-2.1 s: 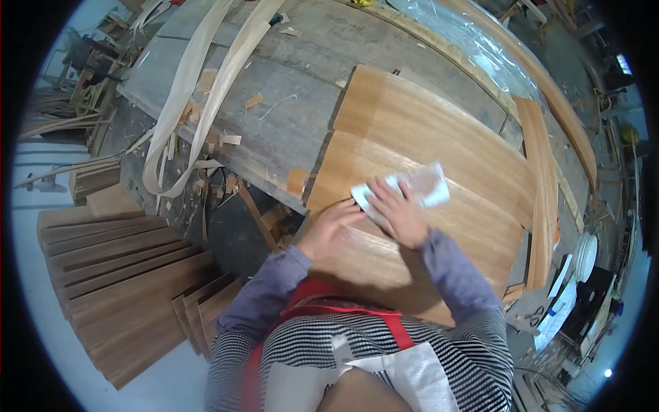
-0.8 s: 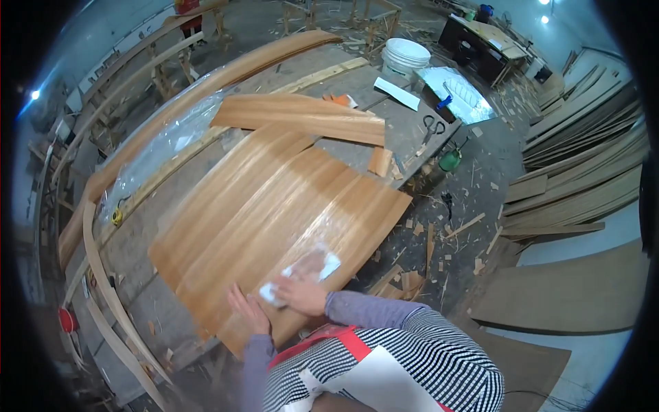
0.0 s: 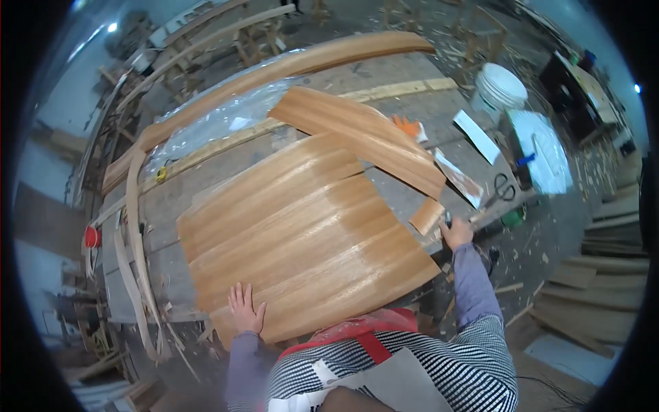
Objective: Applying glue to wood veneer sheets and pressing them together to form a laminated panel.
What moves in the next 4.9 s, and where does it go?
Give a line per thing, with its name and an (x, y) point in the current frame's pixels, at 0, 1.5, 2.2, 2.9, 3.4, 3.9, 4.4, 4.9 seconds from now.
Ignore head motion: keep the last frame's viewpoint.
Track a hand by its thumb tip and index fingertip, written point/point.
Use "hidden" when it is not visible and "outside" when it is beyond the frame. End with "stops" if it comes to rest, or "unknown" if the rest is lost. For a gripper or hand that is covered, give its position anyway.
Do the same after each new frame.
small metal cutting blade: (448, 219) (246, 344) (264, 339) (474, 234) (394, 268) (342, 203) (307, 145) (301, 142)
long narrow veneer strip: hidden (271, 340) (269, 341) (315, 323) (309, 350) hidden hidden hidden
left hand: (264, 306)/(248, 287) (251, 340)/(251, 336) (249, 342)/(248, 339) (246, 343)/(246, 342) (243, 363)/(248, 364) (283, 332)/(268, 311) (287, 337)/(270, 306) (289, 331)/(272, 306)
right hand: (441, 223)/(453, 224) (253, 343)/(246, 342) (274, 340)/(272, 336) (484, 241)/(484, 237) (402, 277)/(403, 274) (345, 213)/(350, 206) (309, 147)/(313, 147) (304, 144)/(307, 143)

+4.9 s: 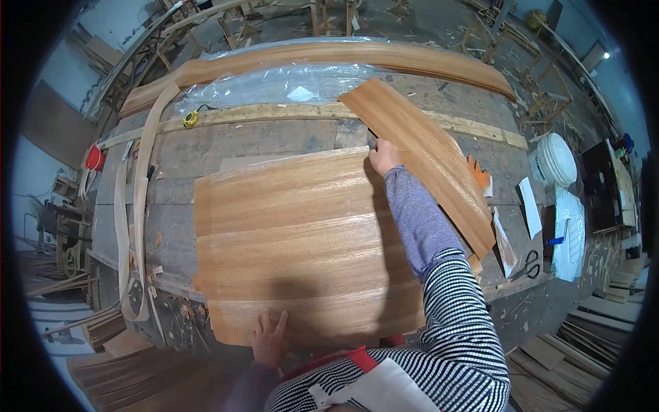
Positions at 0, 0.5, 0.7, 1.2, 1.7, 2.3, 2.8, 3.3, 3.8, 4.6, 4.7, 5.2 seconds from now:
small metal cutting blade: (372, 145) (371, 155) (374, 158) (377, 176) (379, 191) (386, 216) (391, 236) (395, 255) (394, 279) (398, 286) (399, 292) (399, 314)
right hand: (374, 150)/(376, 149) (373, 160)/(375, 159) (376, 166)/(378, 165) (380, 182)/(382, 181) (382, 199)/(384, 196) (387, 222)/(389, 220) (391, 241)/(394, 240) (396, 265)/(398, 263) (395, 292)/(398, 291) (401, 292)/(403, 292) (402, 301)/(404, 299) (403, 322)/(405, 321)

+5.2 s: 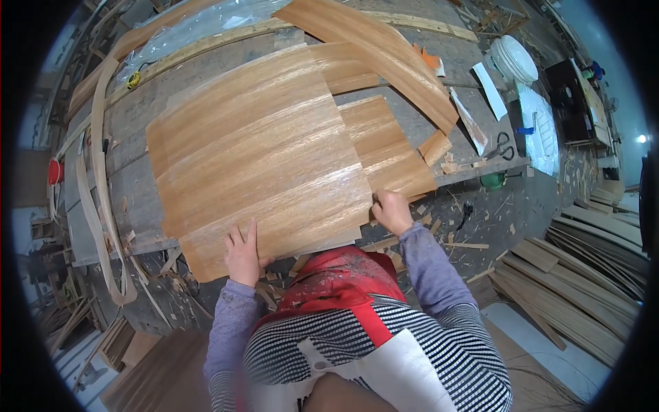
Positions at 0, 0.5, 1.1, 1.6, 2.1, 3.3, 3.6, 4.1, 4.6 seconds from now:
wood-veneered panel: (261, 162) (258, 160) (252, 163) (229, 153) (235, 154) stops
small metal cutting blade: (374, 198) (397, 201) (352, 168) (244, 177) (145, 137) (148, 134) (150, 142) (155, 164) (160, 174)
left hand: (267, 263)/(253, 219) (266, 262)/(251, 221) (254, 258)/(236, 226) (208, 250)/(200, 230) (157, 211)/(153, 207) stops
right hand: (380, 206)/(382, 204) (401, 213)/(403, 211) (360, 181)/(364, 183) (251, 186)/(255, 189) (147, 141)/(153, 140) (150, 135)/(154, 133) (153, 141)/(156, 140) (157, 165)/(161, 163) (161, 178)/(165, 175)

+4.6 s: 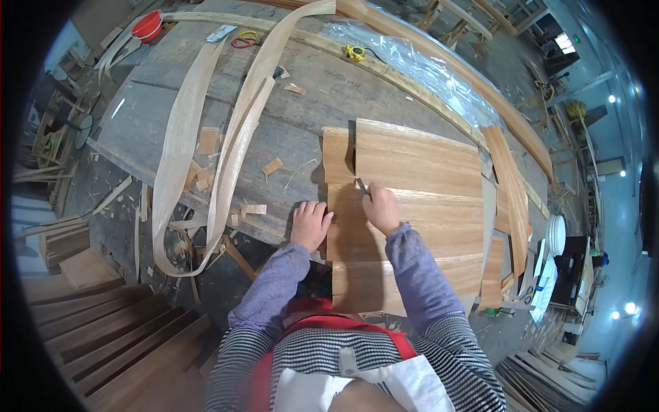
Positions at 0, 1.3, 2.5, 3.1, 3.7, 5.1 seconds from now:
small metal cutting blade: (364, 187) (358, 266) (355, 311) (359, 318) (415, 347) (508, 288)
jagged cross-grain veneer offcut: (343, 211) (337, 224) (331, 218) (331, 221) (331, 215) hidden
left hand: (330, 215)/(324, 205) (328, 232)/(328, 219) (337, 306)/(332, 309) (335, 307)/(331, 310) (337, 205)/(334, 182) (338, 244)/(331, 242)
right hand: (364, 193)/(367, 192) (361, 269)/(366, 269) (357, 320)/(360, 319) (351, 322)/(355, 321) (400, 353)/(401, 354) (474, 256)/(479, 249)

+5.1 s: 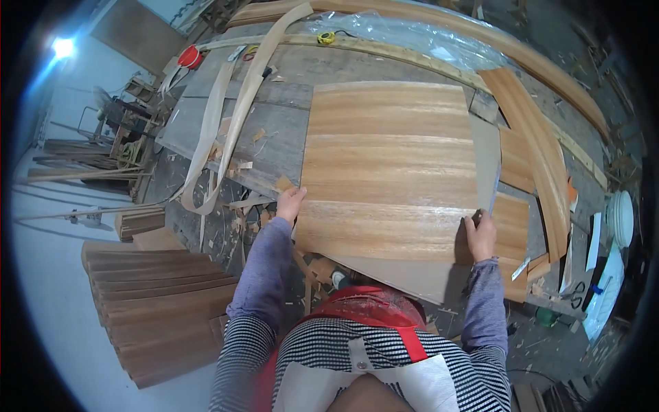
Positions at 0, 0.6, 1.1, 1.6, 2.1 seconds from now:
wood-veneered panel: (389, 170) (358, 211) (346, 220) (290, 262) (219, 375)
left hand: (305, 191)/(306, 192) (275, 245)/(277, 253) (272, 226)/(274, 234) (260, 299)/(267, 299) (248, 382)/(253, 381)
right hand: (470, 217)/(480, 210) (446, 251)/(454, 246) (430, 193)/(438, 186) (359, 203)/(361, 198) (210, 394)/(197, 376)

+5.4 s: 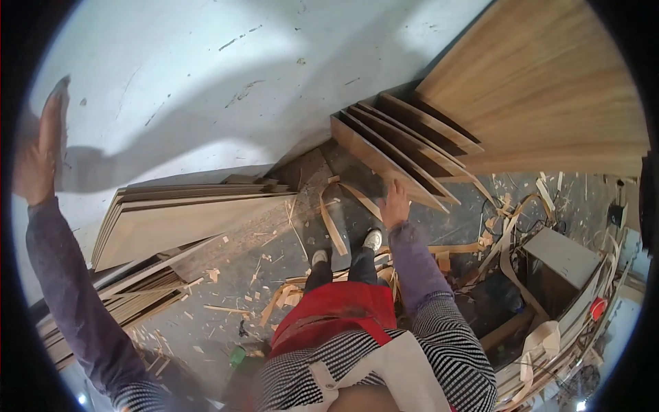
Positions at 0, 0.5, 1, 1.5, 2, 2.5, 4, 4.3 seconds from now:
right hand: (382, 199)/(392, 182) (365, 323)/(376, 318) (335, 376)/(338, 376) (338, 409)/(337, 406) (287, 404)/(288, 402) outside outside outside

